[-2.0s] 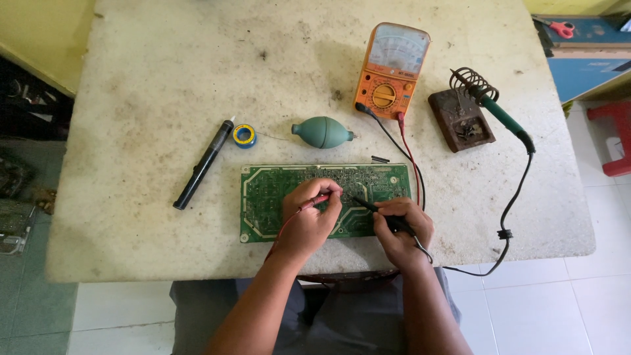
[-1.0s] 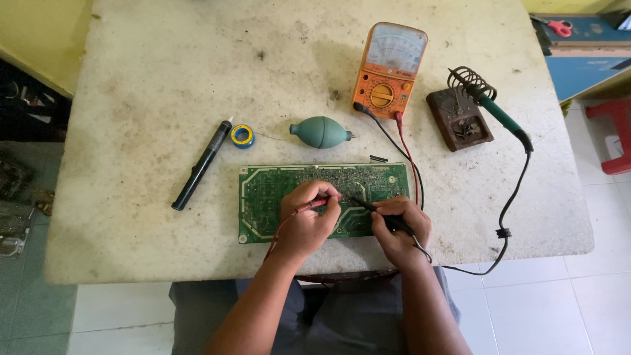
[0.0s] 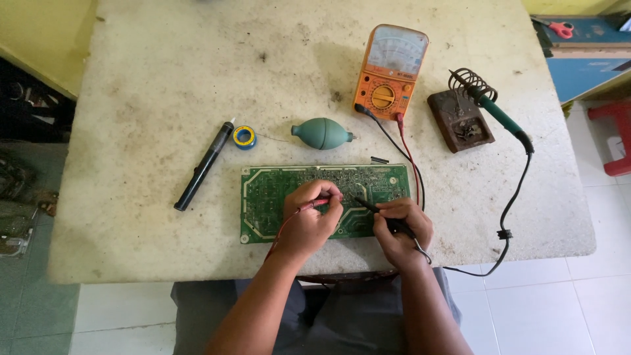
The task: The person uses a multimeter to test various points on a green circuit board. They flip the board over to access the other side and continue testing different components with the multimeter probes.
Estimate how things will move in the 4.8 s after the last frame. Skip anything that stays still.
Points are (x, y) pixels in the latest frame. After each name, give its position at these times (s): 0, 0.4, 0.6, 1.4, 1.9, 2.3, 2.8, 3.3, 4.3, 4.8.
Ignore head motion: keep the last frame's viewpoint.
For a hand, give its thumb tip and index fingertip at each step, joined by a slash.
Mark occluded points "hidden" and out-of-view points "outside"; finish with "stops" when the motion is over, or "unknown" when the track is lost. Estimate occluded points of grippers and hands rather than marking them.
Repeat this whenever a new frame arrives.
red multimeter probe: (317, 203) (317, 203) (317, 203) (319, 203) (320, 202) (319, 203) (320, 209) (226, 239) (240, 229) (234, 232)
black multimeter probe: (383, 213) (383, 212) (383, 213) (382, 212) (382, 212) (381, 212) (381, 212) (391, 207) (314, 198) (315, 198)
left hand: (335, 196)/(339, 197) (336, 197)/(340, 197) (335, 196)/(339, 196) (337, 198)/(342, 197) (337, 198)/(342, 197) (338, 198)/(342, 197) (338, 202)/(342, 200) (239, 223)/(232, 225) (257, 218)/(249, 220) (251, 217)/(243, 221)
right hand: (376, 211)/(381, 216) (375, 211)/(379, 215) (375, 211)/(380, 216) (376, 211)/(381, 216) (376, 211)/(381, 216) (376, 212)/(380, 215) (377, 211)/(382, 216) (384, 207)/(390, 209) (311, 199)/(317, 198) (310, 199)/(317, 198)

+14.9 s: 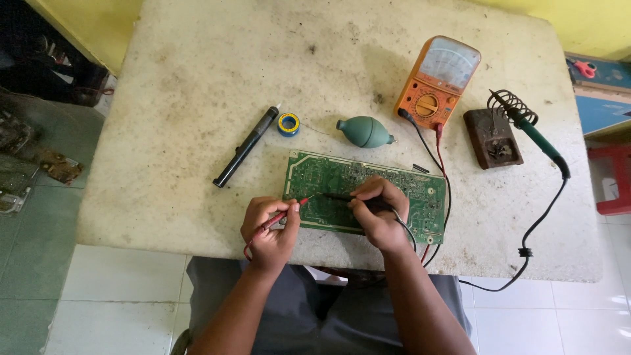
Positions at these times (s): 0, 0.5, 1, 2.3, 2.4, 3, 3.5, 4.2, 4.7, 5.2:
left hand: (295, 201)/(288, 209) (296, 201)/(289, 208) (295, 201)/(287, 208) (300, 197)/(289, 198) stops

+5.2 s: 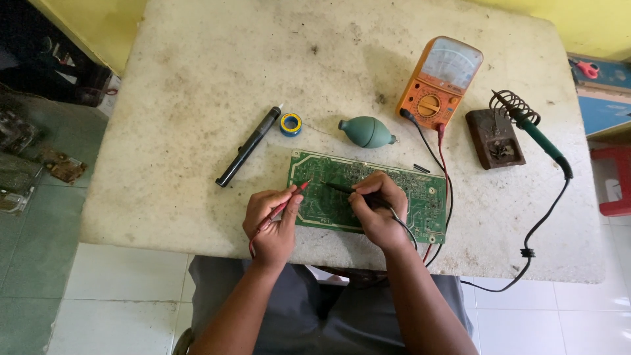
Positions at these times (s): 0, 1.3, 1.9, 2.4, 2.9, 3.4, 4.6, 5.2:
red multimeter probe: (283, 205) (282, 205) (283, 208) (359, 187) (358, 185) (357, 189) stops
black multimeter probe: (359, 192) (367, 188) (475, 181) (437, 171) (437, 180) (434, 187) stops
left hand: (301, 196)/(291, 194) (301, 195)/(292, 195) (304, 197)/(295, 196) (383, 184)/(376, 180) (379, 183)/(375, 179) (379, 185)/(375, 182) (385, 187)/(382, 178) (385, 188)/(382, 180)
right hand: (354, 193)/(361, 193) (361, 189)/(370, 188) (478, 191)/(478, 182) (423, 174)/(431, 167) (425, 181)/(432, 179) (423, 185)/(428, 186) stops

